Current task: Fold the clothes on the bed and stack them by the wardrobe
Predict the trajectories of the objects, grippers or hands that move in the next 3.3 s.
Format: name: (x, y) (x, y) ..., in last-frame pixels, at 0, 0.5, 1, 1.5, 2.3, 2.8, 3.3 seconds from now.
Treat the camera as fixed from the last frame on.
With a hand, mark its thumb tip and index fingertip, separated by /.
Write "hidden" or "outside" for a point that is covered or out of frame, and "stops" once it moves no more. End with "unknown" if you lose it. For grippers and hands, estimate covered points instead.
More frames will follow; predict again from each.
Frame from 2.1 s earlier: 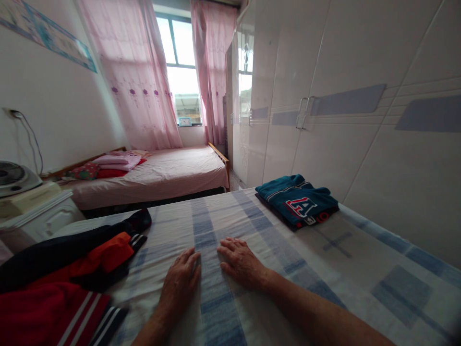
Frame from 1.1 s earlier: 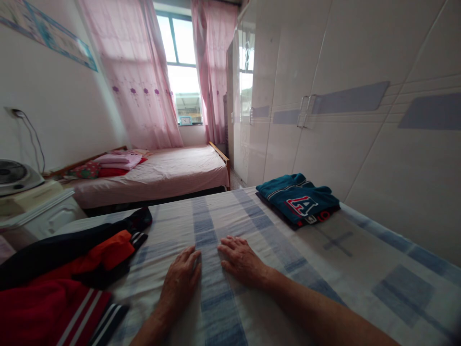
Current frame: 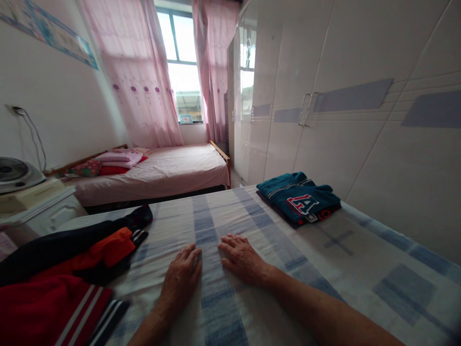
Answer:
red, white and navy track jacket: (48, 311) (48, 311) (48, 311) (48, 311) outside hidden (153, 343)
left hand: (198, 261)/(202, 251) (199, 261)/(202, 250) (198, 261)/(202, 250) (199, 262)/(203, 250) outside (96, 300)/(120, 284) outside
right hand: (222, 262)/(217, 247) (222, 261)/(217, 247) (223, 261)/(217, 248) (225, 258)/(219, 247) (229, 258)/(221, 247) stops

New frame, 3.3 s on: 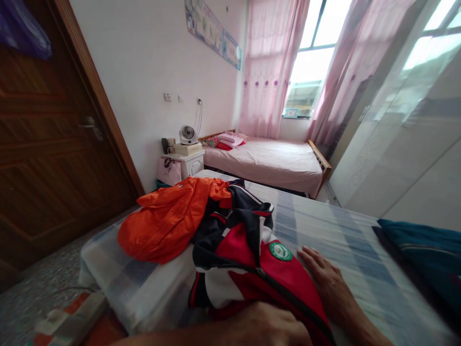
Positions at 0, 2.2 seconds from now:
red, white and navy track jacket: (252, 274) (296, 321)
left hand: outside (303, 249)/(302, 240)
right hand: (308, 270)/(298, 254) outside

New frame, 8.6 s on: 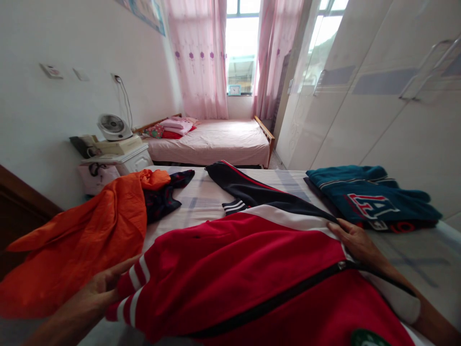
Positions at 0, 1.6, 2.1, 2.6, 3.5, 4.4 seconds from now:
red, white and navy track jacket: (256, 274) (240, 89) (242, 225) (250, 240) (249, 272) (244, 262)
right hand: (328, 223)/(324, 225) (446, 32)/(432, 43) (351, 229)/(342, 229) (409, 259)/(386, 248) (413, 261)/(395, 259) (311, 255)/(304, 251)

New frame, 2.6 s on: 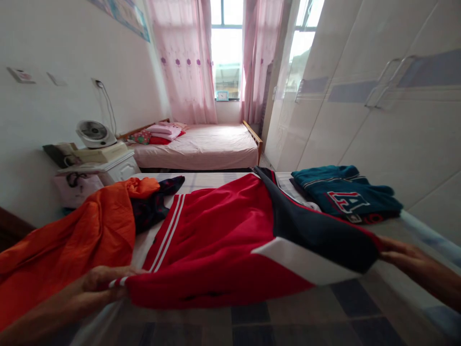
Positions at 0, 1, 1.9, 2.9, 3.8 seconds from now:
red, white and navy track jacket: (241, 240) (241, 272) (237, 263) (244, 258) (237, 241)
left hand: (125, 284)/(134, 277) (154, 258)/(157, 250) (173, 233)/(163, 231) (203, 259)/(212, 248) (188, 186)/(188, 187)
right hand: (378, 245)/(361, 237) (382, 247)/(369, 247) (298, 250)/(291, 247) stops

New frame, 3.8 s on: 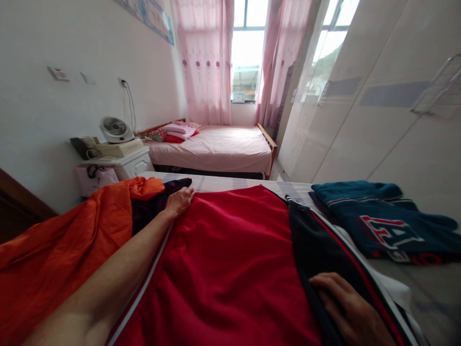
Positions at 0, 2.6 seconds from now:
right hand: (322, 293)/(310, 284) (382, 276)/(376, 267)

